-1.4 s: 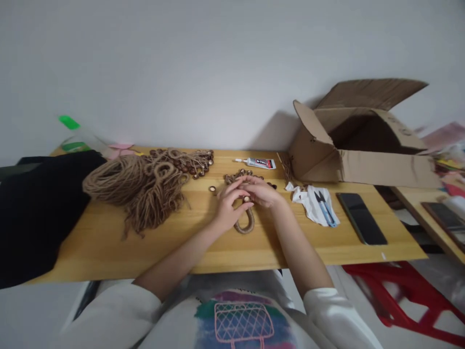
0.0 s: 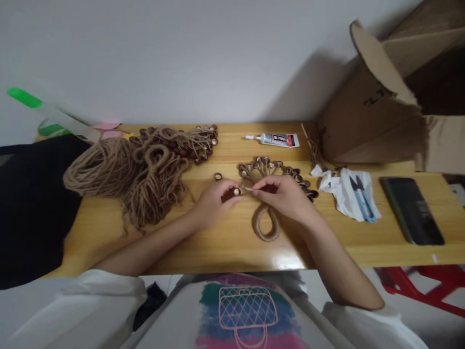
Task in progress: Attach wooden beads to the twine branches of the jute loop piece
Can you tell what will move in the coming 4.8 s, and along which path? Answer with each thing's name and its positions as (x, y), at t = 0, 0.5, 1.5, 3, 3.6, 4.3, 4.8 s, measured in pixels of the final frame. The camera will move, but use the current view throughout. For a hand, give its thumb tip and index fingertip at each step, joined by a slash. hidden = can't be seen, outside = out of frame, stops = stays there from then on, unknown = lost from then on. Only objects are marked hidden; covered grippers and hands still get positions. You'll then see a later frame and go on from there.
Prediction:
jute loop piece with beaded twine branches: (270, 194) (265, 191) stops
right hand: (254, 193)/(253, 193) (249, 191)/(245, 190) (251, 189)/(248, 181) (255, 184)/(251, 185) (250, 189)/(253, 181) (249, 192)/(246, 193) (245, 194)/(241, 195)

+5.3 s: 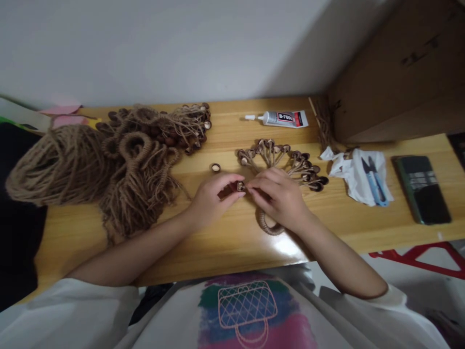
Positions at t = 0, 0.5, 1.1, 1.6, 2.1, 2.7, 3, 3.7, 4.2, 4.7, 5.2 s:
left hand: (241, 192)/(244, 181) (242, 193)/(242, 184) (243, 194)/(243, 185) (243, 194)/(242, 184) (243, 193)/(244, 185) (242, 194)/(243, 185) (246, 193)/(243, 185) (247, 189)/(246, 183) (248, 189)/(248, 184) stops
right hand: (250, 188)/(245, 189) (248, 190)/(245, 191) (247, 189)/(246, 190) (247, 190)/(243, 186) (249, 190)/(243, 180) (249, 191)/(236, 176) stops

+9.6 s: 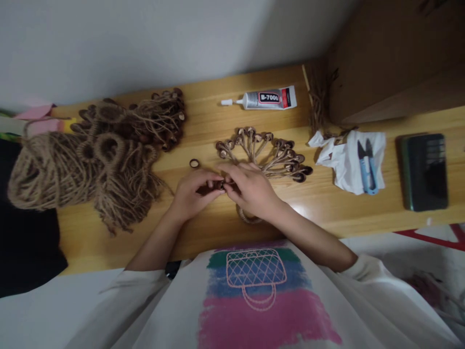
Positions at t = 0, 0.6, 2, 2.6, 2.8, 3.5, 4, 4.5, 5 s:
right hand: (227, 183)/(216, 169) (232, 186)/(219, 174) (235, 186)/(223, 184) (237, 187)/(222, 184) (236, 188)/(222, 186) (235, 188)/(220, 185) (235, 188)/(221, 184) (238, 183)/(226, 179) (230, 183)/(220, 172)

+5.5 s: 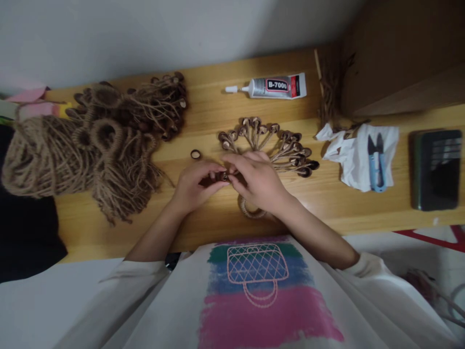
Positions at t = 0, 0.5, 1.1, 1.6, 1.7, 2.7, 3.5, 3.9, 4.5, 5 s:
dark brown wooden bead: (224, 176) (223, 178) (222, 179) (222, 178) (223, 178) (244, 155) (247, 156) stops
left hand: (230, 182)/(226, 174) (230, 183)/(226, 174) (228, 182)/(226, 175) (228, 182)/(227, 175) (227, 182)/(227, 175) (244, 162)/(248, 151) (247, 162)/(251, 152) stops
right hand: (232, 174)/(219, 161) (231, 175)/(217, 160) (229, 175)/(216, 162) (228, 175)/(216, 163) (229, 175)/(217, 163) (252, 159)/(244, 142) (257, 158)/(249, 140) (257, 158)/(247, 140) (256, 158)/(245, 143) (257, 162)/(249, 142)

